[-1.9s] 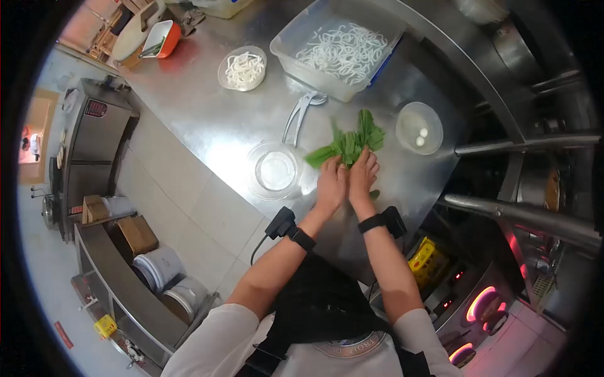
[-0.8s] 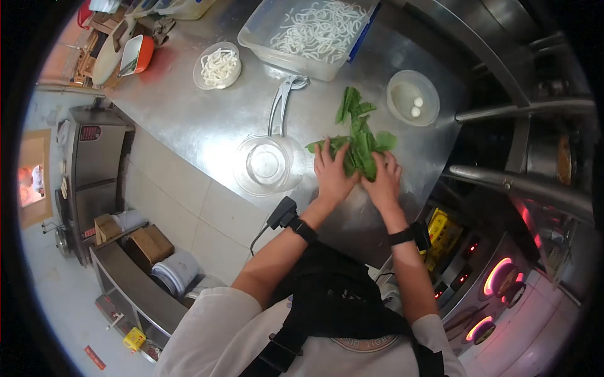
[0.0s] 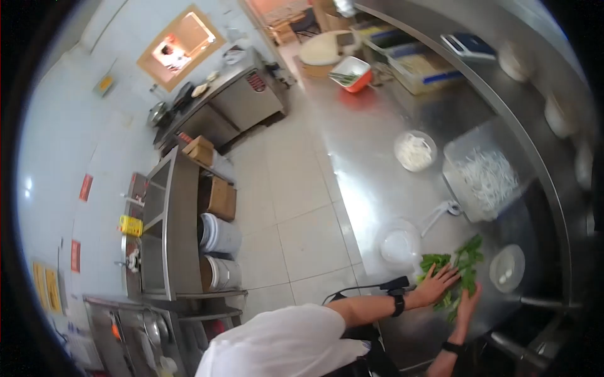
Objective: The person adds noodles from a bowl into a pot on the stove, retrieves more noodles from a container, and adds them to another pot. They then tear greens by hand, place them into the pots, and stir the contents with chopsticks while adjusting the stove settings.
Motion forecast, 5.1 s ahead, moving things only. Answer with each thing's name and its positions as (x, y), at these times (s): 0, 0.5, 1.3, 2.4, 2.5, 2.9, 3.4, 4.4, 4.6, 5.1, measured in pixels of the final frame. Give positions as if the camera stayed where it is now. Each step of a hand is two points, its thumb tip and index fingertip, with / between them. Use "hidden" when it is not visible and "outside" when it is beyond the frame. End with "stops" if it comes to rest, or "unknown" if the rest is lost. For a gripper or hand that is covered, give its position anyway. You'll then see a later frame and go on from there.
larger handful of torn leafy greens: (467, 280) outside hidden hidden hidden hidden hidden hidden hidden hidden
smaller handful of torn leafy greens: (453, 258) (453, 258) (453, 258) (453, 264) (452, 261) (443, 268) (452, 270) (440, 272) (434, 272) outside
left hand: (441, 289)/(455, 272) (410, 320)/(429, 313) outside (443, 279)/(447, 259) (437, 277)/(442, 264) (429, 279)/(436, 272) (445, 262)/(453, 262) (432, 273)/(445, 257) (429, 276)/(434, 266) (442, 308)/(445, 301)
right hand: (466, 287)/(472, 280) outside unknown

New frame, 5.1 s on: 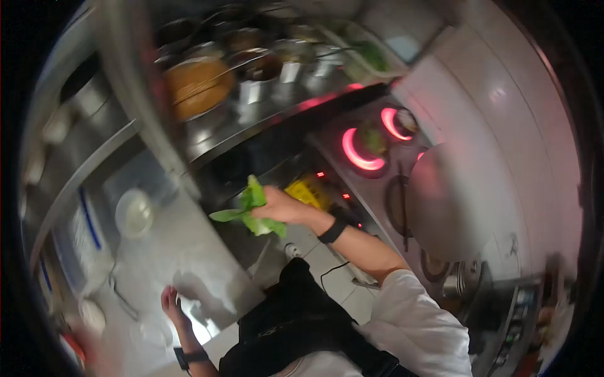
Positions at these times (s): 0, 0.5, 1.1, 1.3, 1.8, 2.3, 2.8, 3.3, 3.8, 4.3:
smaller handful of torn leafy greens: (252, 209) (426, 112) (409, 119) stops
pair of long dark chopsticks: (404, 207) (404, 207) (404, 207) (404, 207) (417, 217) (442, 214) (448, 177) (444, 178) (437, 171) (454, 191)
left hand: (172, 291)/(169, 286) (286, 239)/(284, 235) (295, 230)/(293, 226) (308, 231)/(306, 226) (347, 231)/(344, 218) (361, 219)/(349, 202) (399, 263)/(386, 250) (362, 231)/(351, 218) (374, 241)/(361, 229) (336, 197)/(324, 183)
right hand: (254, 217)/(253, 211) (421, 114)/(424, 112) (427, 122)/(427, 119) (413, 198)/(413, 195) (409, 221)/(412, 215) (468, 224)/(461, 227) (466, 209)/(466, 220) (451, 203)/(449, 210) (446, 194)/(444, 200) (462, 203)/(458, 202)

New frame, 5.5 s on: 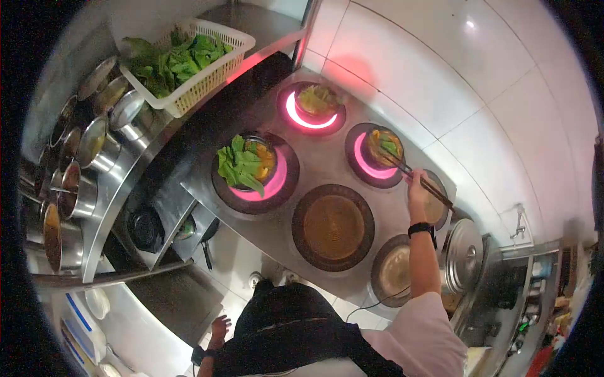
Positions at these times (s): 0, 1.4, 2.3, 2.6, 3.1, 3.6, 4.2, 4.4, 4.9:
pair of long dark chopsticks: (415, 176) (423, 148) (284, 175) (280, 167) (310, 159) (291, 145) (315, 162) (314, 168) (320, 169)
left hand: (223, 317)/(226, 313) (229, 236)/(218, 219) (223, 256)/(225, 252) (205, 309)/(208, 307) (211, 324)/(211, 320) (216, 323)/(214, 319) (215, 318)/(214, 314) (213, 322)/(213, 316) (217, 326)/(217, 321)
right hand: (417, 170)/(414, 172) (432, 153)/(427, 145) (289, 169)/(285, 170) (272, 159)/(271, 162) (299, 146)/(295, 157) (269, 147)/(274, 149) (290, 152)/(288, 160) (298, 160)/(295, 166) (328, 161)/(321, 165)

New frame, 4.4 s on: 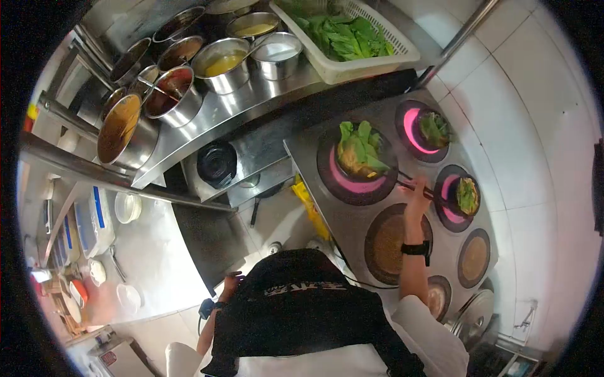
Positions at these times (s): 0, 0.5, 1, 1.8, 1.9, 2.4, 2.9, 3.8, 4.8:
larger handful of torn leafy greens: (361, 147) (358, 148) (347, 147) (357, 156) (356, 156) (358, 155) (356, 158) (358, 151) (358, 151)
pair of long dark chopsticks: (425, 191) (425, 193) (423, 156) (424, 180) (414, 182) (426, 194) (430, 189) (473, 167) (466, 152)
right hand: (416, 178)/(409, 181) (434, 190)/(427, 190) (415, 139)/(406, 149) (423, 169)/(414, 174) (414, 171)/(406, 174) (422, 183)/(416, 187) (432, 177)/(422, 180) (476, 161)/(469, 161) (462, 144)/(458, 144)

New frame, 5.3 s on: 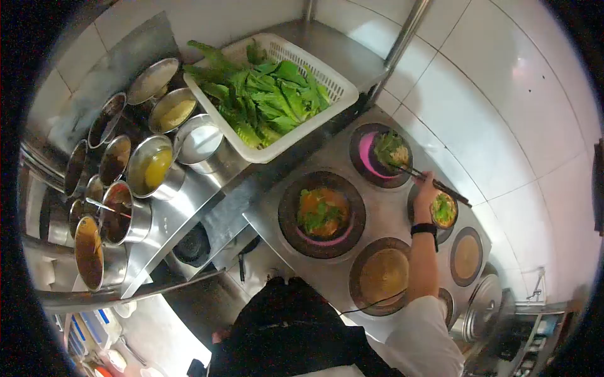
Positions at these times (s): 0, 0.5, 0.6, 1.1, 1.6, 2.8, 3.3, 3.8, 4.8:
pair of long dark chopsticks: (430, 181) (434, 193) (437, 194) (428, 168) (434, 163) (447, 152) (444, 163) (452, 169) (443, 155)
left hand: (226, 334)/(226, 327) (258, 217)/(275, 199) (265, 198)/(284, 176) (255, 165)/(272, 138) (270, 269)/(286, 265) (268, 265)/(282, 260) (272, 268)/(285, 263) (275, 267)/(289, 262) (268, 267)/(282, 262)
right hand: (430, 171)/(425, 175) (439, 185)/(433, 188) (443, 187)/(436, 189) (423, 159)/(420, 164) (429, 153)/(424, 156) (440, 141)/(435, 147) (443, 152)/(436, 157) (449, 159)/(443, 161) (434, 142)/(429, 150)

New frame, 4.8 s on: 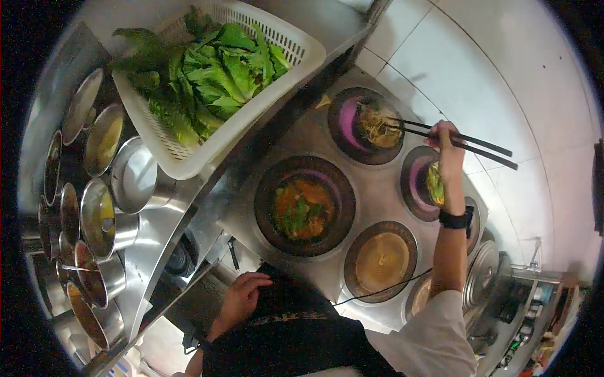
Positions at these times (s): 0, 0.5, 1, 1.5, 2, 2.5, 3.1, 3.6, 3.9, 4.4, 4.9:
pair of long dark chopsticks: (451, 139) (368, 128) (369, 134) (380, 124) (430, 156) (437, 162) (441, 129) (434, 118) (381, 79) (398, 82) (397, 103)
small yellowish food piece: (324, 101) (324, 101) (324, 113) (326, 112) (362, 97) hidden hidden hidden hidden hidden hidden
left hand: (255, 289)/(268, 282) (243, 289)/(257, 282) (234, 289)/(245, 283) (236, 288)/(247, 282) (242, 286)/(254, 280) (253, 285)/(266, 279) (250, 281)/(262, 273) (249, 279)/(261, 273) (241, 285)/(251, 278) (230, 286)/(238, 277) (241, 281)/(252, 275)
right hand: (440, 123)/(432, 131) (366, 115)/(362, 115) (366, 124)/(360, 123) (374, 110)/(368, 112) (443, 151)/(429, 149) (434, 149)/(429, 156) (436, 114)/(428, 119) (432, 100)/(424, 110) (363, 76)/(365, 83) (389, 67)/(384, 79) (387, 93)/(384, 100)

